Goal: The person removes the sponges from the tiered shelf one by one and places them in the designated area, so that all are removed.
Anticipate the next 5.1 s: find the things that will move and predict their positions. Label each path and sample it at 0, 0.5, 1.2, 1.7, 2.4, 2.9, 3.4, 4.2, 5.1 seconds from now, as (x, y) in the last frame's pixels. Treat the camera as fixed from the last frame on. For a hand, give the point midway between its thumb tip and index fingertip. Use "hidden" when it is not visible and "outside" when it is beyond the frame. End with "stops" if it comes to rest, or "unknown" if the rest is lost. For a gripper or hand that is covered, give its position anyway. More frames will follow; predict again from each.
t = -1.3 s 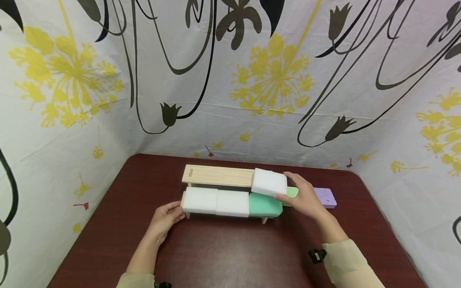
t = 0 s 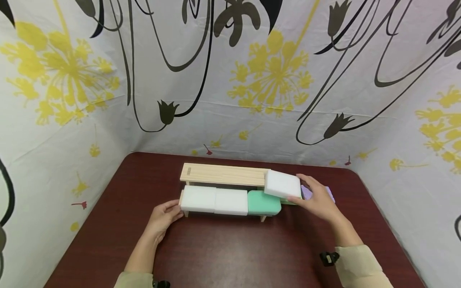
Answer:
white sponge: (282, 185) (289, 185) (300, 189) (304, 192) (305, 204) (299, 213) (295, 216) (292, 220) (292, 220)
right hand: (297, 187) (303, 188) (315, 192) (317, 196) (317, 205) (311, 214) (306, 216) (300, 205) (287, 200)

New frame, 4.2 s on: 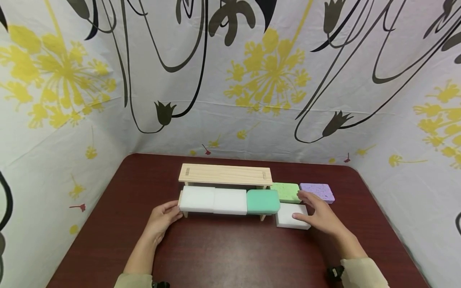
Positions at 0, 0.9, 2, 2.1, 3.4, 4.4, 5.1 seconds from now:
teal sponge: (263, 202) (263, 202) (263, 201) (263, 201) (285, 201) (303, 206) (315, 209)
right hand: (300, 204) (286, 199) (271, 199) (271, 199) (295, 201) (313, 206) (325, 208)

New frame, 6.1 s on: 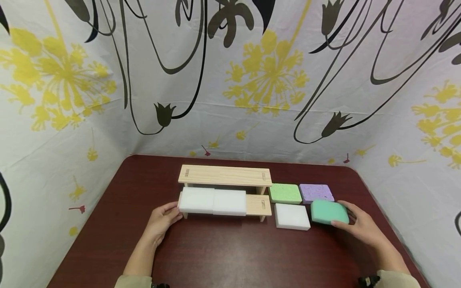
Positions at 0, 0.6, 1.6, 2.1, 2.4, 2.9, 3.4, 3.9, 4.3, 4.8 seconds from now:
right hand: (338, 212) (334, 216) (336, 205) (330, 201) (324, 201) (309, 199) (297, 200) (287, 201) (279, 200) (276, 202)

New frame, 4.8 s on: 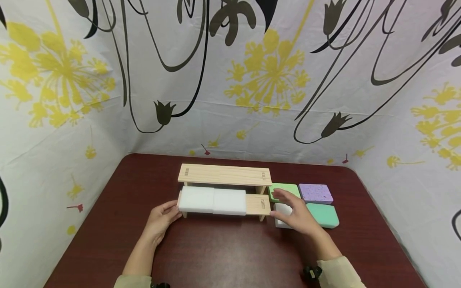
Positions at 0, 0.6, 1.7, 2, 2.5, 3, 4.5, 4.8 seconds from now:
white sponge: (230, 202) (230, 202) (230, 202) (230, 202) (230, 202) (230, 202) (241, 204) (244, 206)
right hand: (276, 201) (272, 201) (257, 203) (254, 203) (249, 202) (245, 202) (256, 205) (259, 207)

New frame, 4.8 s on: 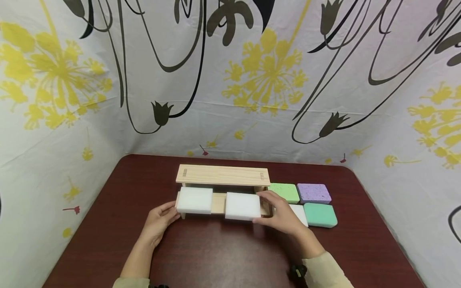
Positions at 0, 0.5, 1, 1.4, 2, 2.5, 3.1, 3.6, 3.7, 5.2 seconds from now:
white sponge: (243, 206) (247, 209) (252, 212) (257, 214) (262, 216) (269, 218) (277, 222) (285, 226) (286, 226) (300, 237)
right hand: (258, 207) (262, 210) (266, 212) (271, 216) (277, 217) (283, 219) (291, 222) (299, 225) (300, 225) (313, 238)

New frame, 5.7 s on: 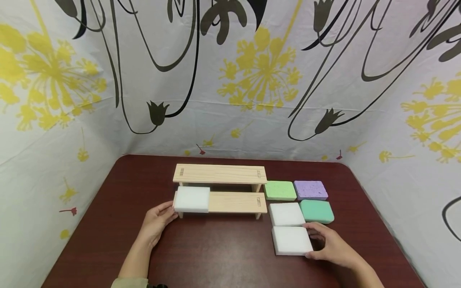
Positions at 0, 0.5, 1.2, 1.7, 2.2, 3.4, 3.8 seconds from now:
right hand: (308, 239) (303, 235) (308, 228) (300, 214) (282, 209) (257, 203) (249, 202)

